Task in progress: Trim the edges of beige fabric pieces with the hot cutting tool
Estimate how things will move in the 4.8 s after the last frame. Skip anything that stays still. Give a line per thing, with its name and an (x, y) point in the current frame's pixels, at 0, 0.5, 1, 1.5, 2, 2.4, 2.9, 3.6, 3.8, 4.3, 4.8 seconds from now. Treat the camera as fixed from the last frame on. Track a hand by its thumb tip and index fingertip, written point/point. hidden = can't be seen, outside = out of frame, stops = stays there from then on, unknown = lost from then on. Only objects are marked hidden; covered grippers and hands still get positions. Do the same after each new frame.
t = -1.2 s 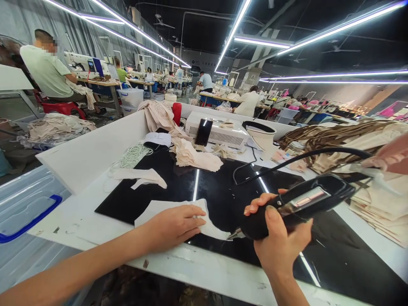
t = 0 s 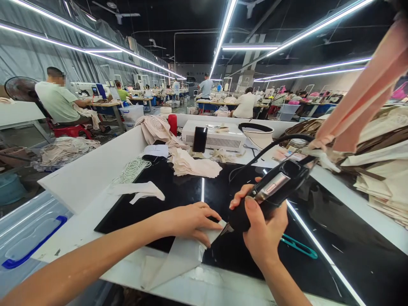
black hot cutting tool: (268, 193) (261, 193) (259, 193) (257, 199) (254, 205) (263, 205) (266, 200) (269, 211) (269, 212) (266, 218) hidden
pale beige fabric piece with curved edge: (184, 253) (183, 254) (182, 254) (180, 255) (180, 256) (181, 259) (190, 247) (188, 248) (187, 248) (186, 250) (184, 252)
left hand: (212, 245)/(223, 234) (209, 247)/(220, 233) (207, 249)/(220, 236) (205, 253)/(217, 238) (203, 259)/(217, 240) (206, 247)/(214, 221) (190, 238)/(197, 239) (193, 221)/(200, 224) (192, 223)/(198, 226) (189, 226)/(195, 228) (188, 228)/(193, 228)
right hand: (245, 194)/(258, 182) (236, 197)/(249, 183) (236, 196)/(249, 184) (233, 201)/(244, 188) (230, 208)/(242, 193) (236, 206)/(249, 192) (239, 201)/(252, 188) (240, 210)/(255, 195) (239, 212)/(256, 196) (244, 214)/(259, 199) unknown

